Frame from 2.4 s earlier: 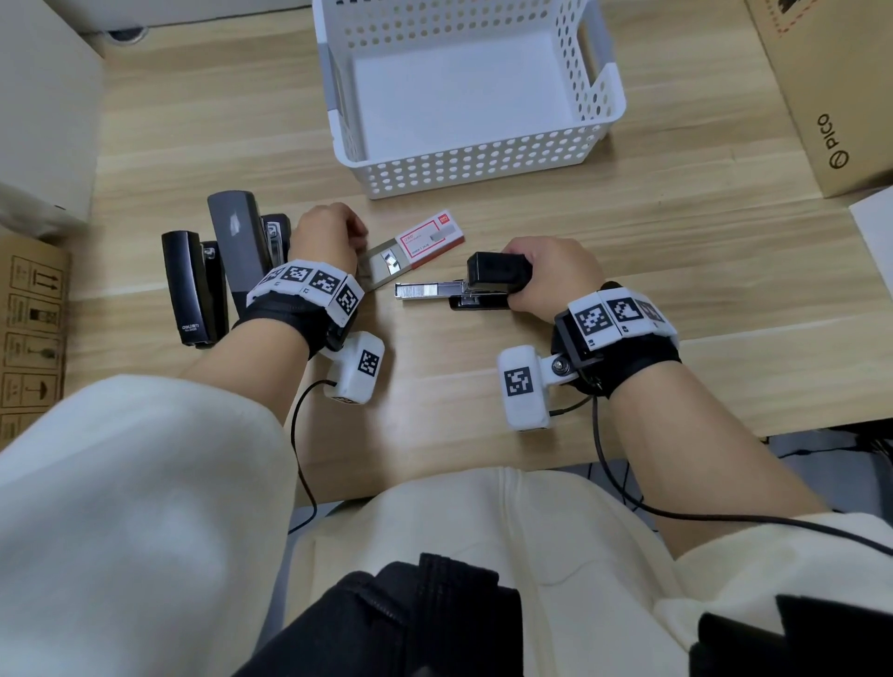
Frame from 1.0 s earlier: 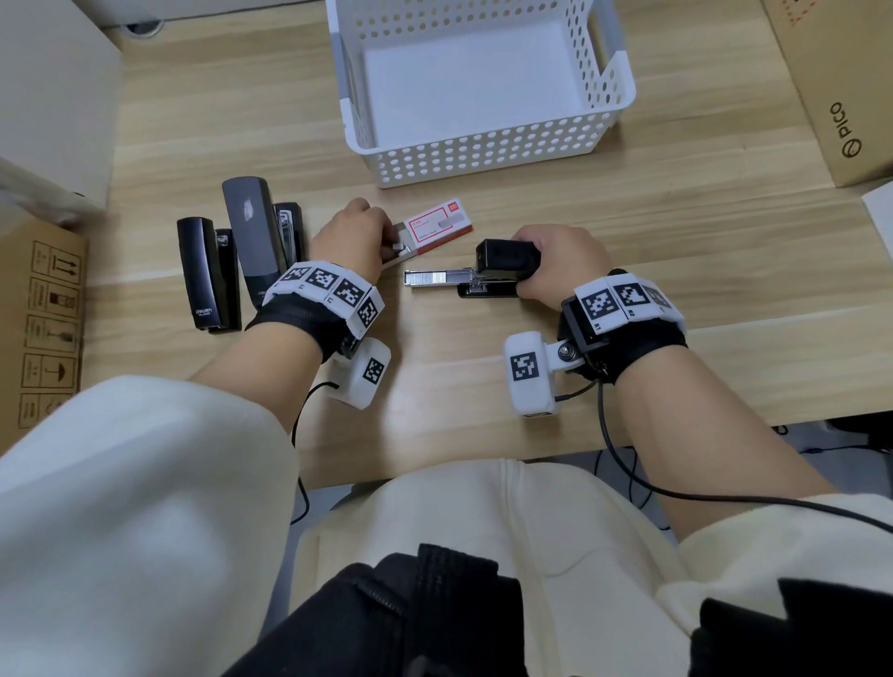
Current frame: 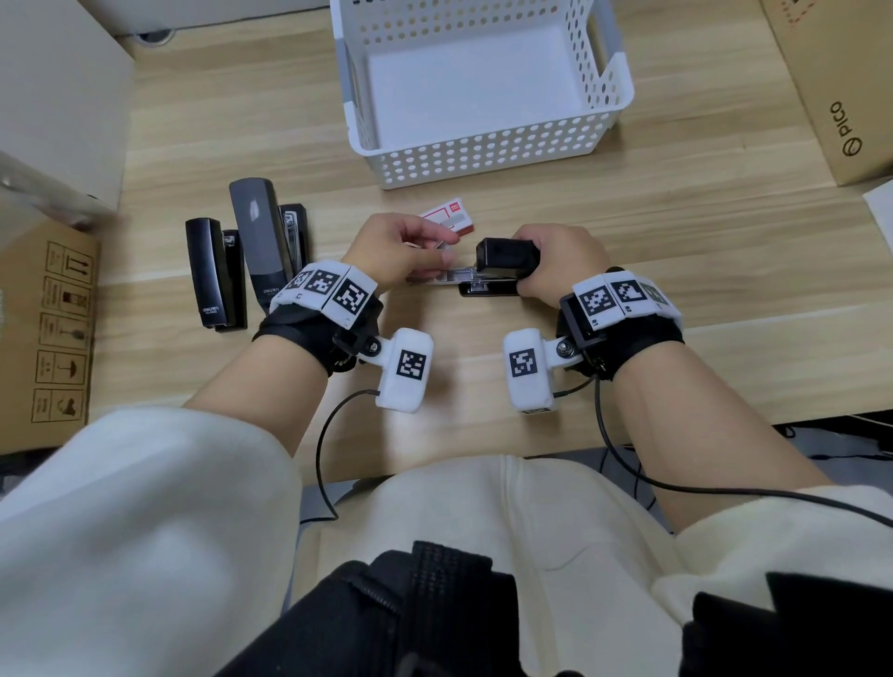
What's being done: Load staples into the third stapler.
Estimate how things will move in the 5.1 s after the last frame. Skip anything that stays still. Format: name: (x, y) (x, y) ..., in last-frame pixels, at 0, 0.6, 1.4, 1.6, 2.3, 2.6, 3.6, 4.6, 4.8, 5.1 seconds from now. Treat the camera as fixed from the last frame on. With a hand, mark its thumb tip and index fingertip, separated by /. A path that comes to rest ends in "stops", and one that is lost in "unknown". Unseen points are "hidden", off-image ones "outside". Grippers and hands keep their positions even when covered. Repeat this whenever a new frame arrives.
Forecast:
strip of staples: (426, 246) (430, 238) (442, 271) (442, 270) hidden hidden hidden hidden hidden hidden
left hand: (448, 260)/(453, 240) (446, 248)/(453, 228) (454, 267)/(463, 234) (453, 270)/(459, 237) (446, 267)/(460, 252) (448, 249)/(460, 238) (427, 214)/(442, 212) (462, 274)/(458, 259) stops

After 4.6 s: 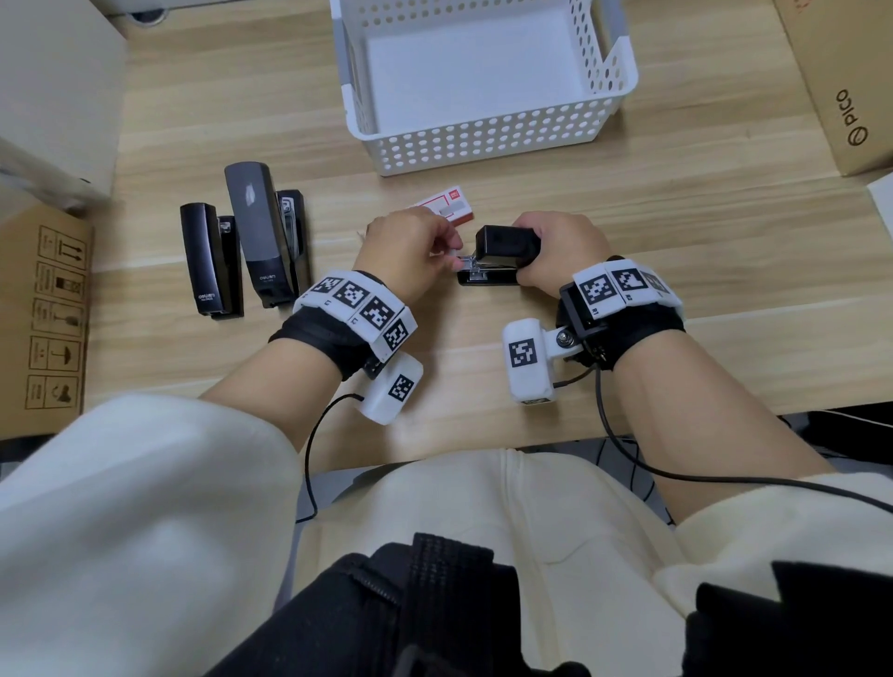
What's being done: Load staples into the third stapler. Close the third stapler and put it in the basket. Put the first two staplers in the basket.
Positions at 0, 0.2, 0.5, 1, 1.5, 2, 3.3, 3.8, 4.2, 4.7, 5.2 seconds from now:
large black stapler: (498, 255) (498, 255) (499, 254) (499, 255) (497, 256) (499, 254) (522, 211) outside (550, 40) (556, 34) (556, 34)
left hand: (461, 262)/(457, 248) (462, 265)/(461, 251) (463, 262)/(462, 250) (468, 288)/(468, 253) (405, 244)/(407, 235) (440, 258)/(444, 239) (443, 190)/(462, 199) outside outside/(539, 12) (299, 8)/outside (244, 230)/(284, 225)
right hand: (525, 271)/(503, 244) (526, 272)/(504, 244) (524, 272)/(503, 243) (523, 272)/(504, 244) (523, 272)/(503, 246) (517, 270)/(506, 240) (541, 245)/(538, 200) (549, 24)/(555, 14) (536, 73)/(566, 69) (406, 83)/(397, 44) (244, 274)/(267, 240)

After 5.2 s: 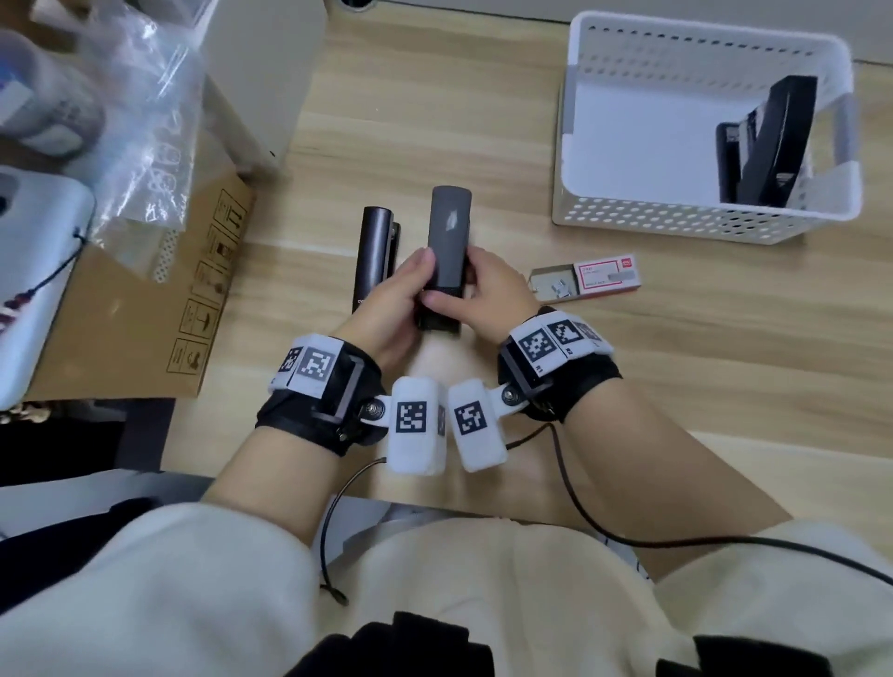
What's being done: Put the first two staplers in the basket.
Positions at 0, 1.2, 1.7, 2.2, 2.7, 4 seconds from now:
gray stapler: (446, 255) (771, 88) (710, 136) (717, 130) stops
small black stapler: (374, 258) (374, 258) (374, 258) (374, 258) (389, 274) (656, 135)
left hand: (436, 253)/(465, 254) (798, 15)/(829, 80) (740, 52)/(768, 110) (362, 127)/(368, 117) (416, 229)/(409, 223) (647, 83)/(658, 155)
right hand: (417, 294)/(437, 261) (727, 136)/(736, 91) (696, 157)/(713, 121) (511, 190)/(496, 151) (384, 304)/(409, 279) (656, 150)/(676, 96)

